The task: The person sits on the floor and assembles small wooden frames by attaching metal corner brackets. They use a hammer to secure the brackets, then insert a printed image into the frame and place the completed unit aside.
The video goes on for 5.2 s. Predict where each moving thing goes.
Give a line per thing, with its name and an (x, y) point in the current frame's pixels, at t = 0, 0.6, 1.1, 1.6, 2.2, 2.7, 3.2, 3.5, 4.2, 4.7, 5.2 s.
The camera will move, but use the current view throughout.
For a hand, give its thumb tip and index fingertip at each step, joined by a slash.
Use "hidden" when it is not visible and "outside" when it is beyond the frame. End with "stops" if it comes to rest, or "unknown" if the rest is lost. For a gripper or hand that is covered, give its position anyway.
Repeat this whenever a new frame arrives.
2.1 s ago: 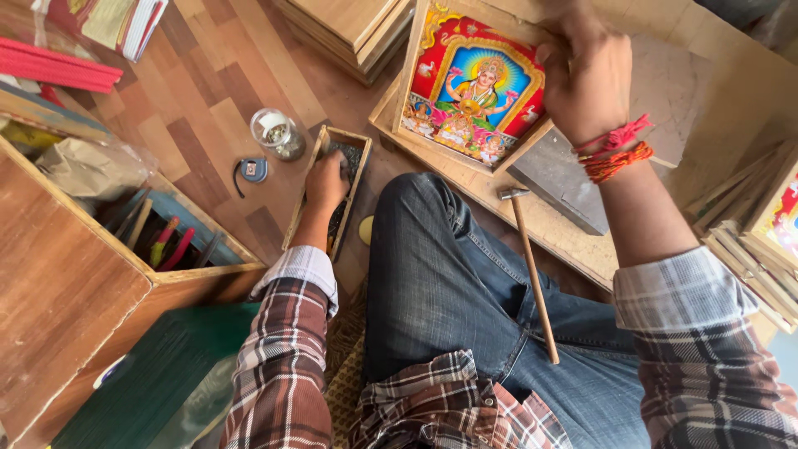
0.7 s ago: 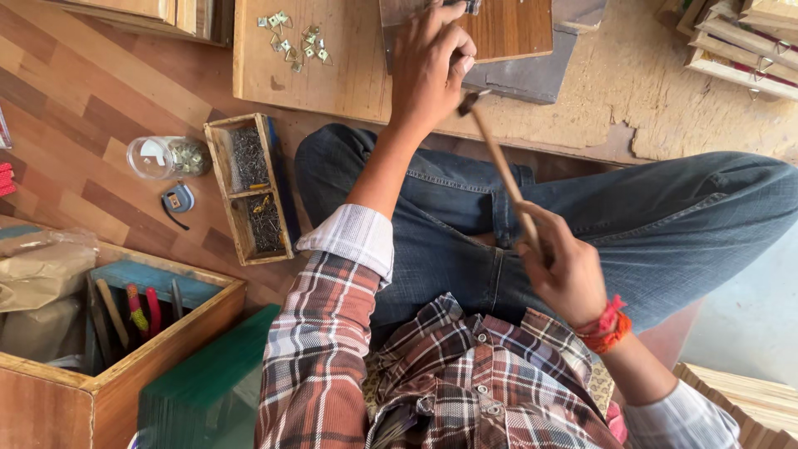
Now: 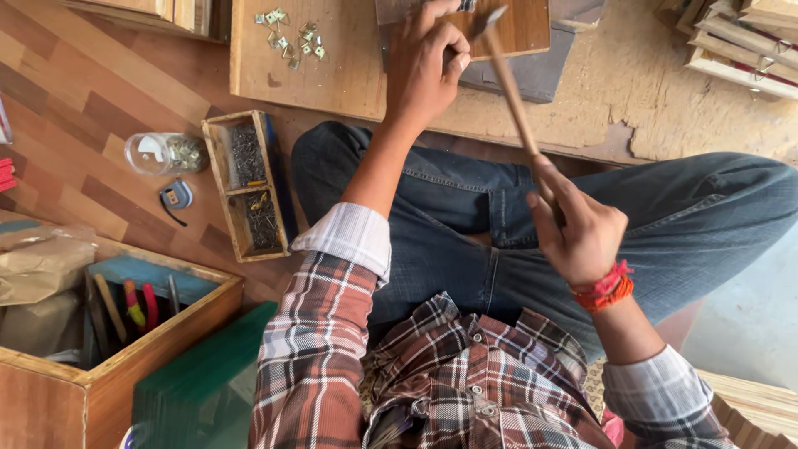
wooden-handled hammer: (524, 125) (513, 134) (530, 150) (794, 151) (760, 104) (767, 99) (483, 290) (461, 291) (476, 295) (501, 292) (501, 292)
framed red goddess picture with brown wood-grain back: (501, 21) (493, 22) (477, 25) outside (617, 18) (611, 22) outside outside outside stops
framed red goddess picture with light tan back: outside outside outside outside outside outside outside outside outside outside (102, 9)
small metal hanger bracket: hidden (459, 63) (512, 17) outside outside outside hidden hidden hidden hidden hidden
left hand: (466, 57)/(455, 50) (447, 54)/(458, 20) (434, 76)/(429, 27) outside outside (516, 2)/outside outside (638, 13)/(624, 1) (506, 31)/(508, 16) outside (89, 12)/(94, 14)
right hand: (538, 195)/(550, 165) (534, 194)/(534, 162) (533, 218)/(547, 172) (651, 224)/(762, 206) (738, 211)/outside (758, 226)/outside (530, 334)/(513, 304) (520, 334)/(505, 304) (531, 328)/(507, 304) (408, 112)/(393, 87) (321, 11)/(316, 6)

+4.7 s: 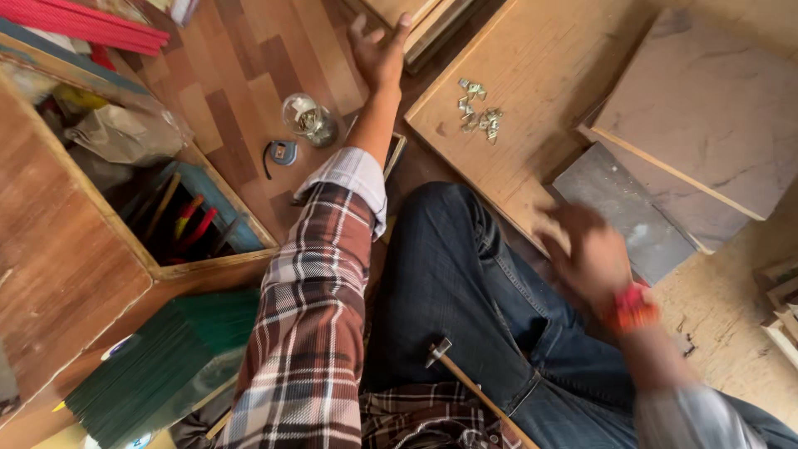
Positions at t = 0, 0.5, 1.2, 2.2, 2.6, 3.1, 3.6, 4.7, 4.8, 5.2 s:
framed red goddess picture with light tan back: (405, 10) (361, 19) (606, 176) (716, 309) (693, 283) (679, 273) (678, 265) (663, 254) (656, 240) outside
small metal hanger bracket: hidden (497, 119) hidden outside (743, 247) (746, 233) (748, 223) (756, 228) (757, 222) (678, 229)
left hand: (407, 5)/(361, 1) (346, 12)/(345, 12) (434, 168)/(453, 172) (667, 227)/(720, 232) (669, 210)/(721, 207) (673, 220)/(721, 207) (675, 216)/(725, 200) (613, 172)/(666, 159) (513, 153)/(530, 124) (361, 184)/(367, 167)
right hand: (537, 235)/(537, 210) (504, 117)/(502, 111) outside outside (766, 250)/(776, 246) (776, 240)/(779, 235) (771, 232)/(769, 227) (761, 263)/outside (769, 258)/outside outside

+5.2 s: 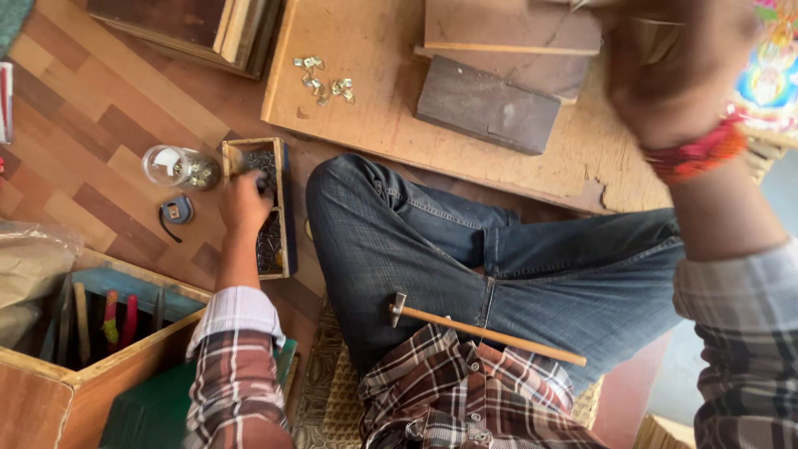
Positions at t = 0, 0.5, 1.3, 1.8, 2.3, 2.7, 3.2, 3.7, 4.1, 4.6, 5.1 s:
wooden-handled hammer: (489, 334) (489, 334) (556, 245) (562, 145) (559, 154) (552, 144) (545, 149) (497, 225) stops
framed red goddess picture with light tan back: (611, 12) (496, 56) (509, 71) (498, 64) (495, 63) (491, 59) (486, 59) (489, 30) (500, 3) (748, 37) hidden
framed blue deity picture with dark brown back: (162, 17) (162, 17) (162, 17) (162, 17) (162, 17) (162, 17) (162, 17) (162, 17) (162, 17) (162, 17) outside
small metal hanger bracket: (512, 75) (496, 109) hidden hidden (500, 101) (496, 104) (498, 105) (499, 103) (512, 102) hidden hidden
left hand: (268, 194)/(265, 175) (267, 178)/(266, 171) (506, 93)/(501, 88) (505, 92)/(498, 84) (483, 92)/(498, 74) (478, 95)/(496, 67) (476, 93)/(497, 63) (433, 83)/(405, 37) (469, 83)/(445, 35) (585, 163)/(597, 88) (227, 43)/(171, 39)
right hand: (617, 27)/(631, 10) (522, 108)/(516, 80) (568, 275)/(572, 246) (573, 186)/(575, 156) (571, 190)/(576, 162) (563, 194)/(568, 164) (547, 200)/(557, 162) (502, 231)/(509, 203) (539, 120)/(569, 68) (656, 119)/(655, 115) (546, 137)/(546, 128)

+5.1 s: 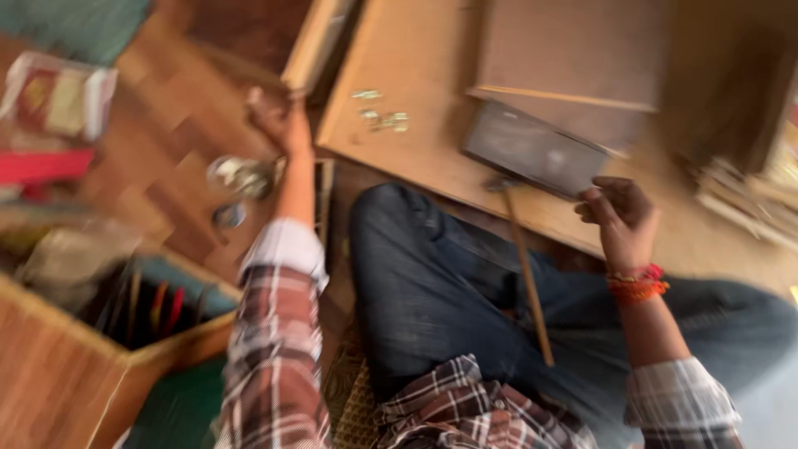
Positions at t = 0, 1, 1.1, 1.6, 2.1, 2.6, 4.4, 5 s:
framed blue deity picture with dark brown back: (249, 31) (256, 54) (255, 46) (383, 13) (475, 127) (411, 187) (391, 156) (375, 168)
small metal hanger bracket: hidden (393, 119) (400, 124) (405, 113) (413, 95) (429, 62) hidden (433, 85)
left hand: (297, 76)/(249, 69) (199, 74)/(207, 74) (196, 69)/(205, 66) (263, 82)/(274, 76) (357, 162)/(380, 154) (387, 128)/(386, 103) (428, 101)/(416, 84) (400, 109)/(400, 88)
right hand: (593, 191)/(593, 182) (394, 117)/(394, 112) (396, 113)/(399, 107) outside (550, 43)/(560, 49) (420, 82)/(423, 65) (477, 65)/(499, 4) (456, 74)/(470, 31)

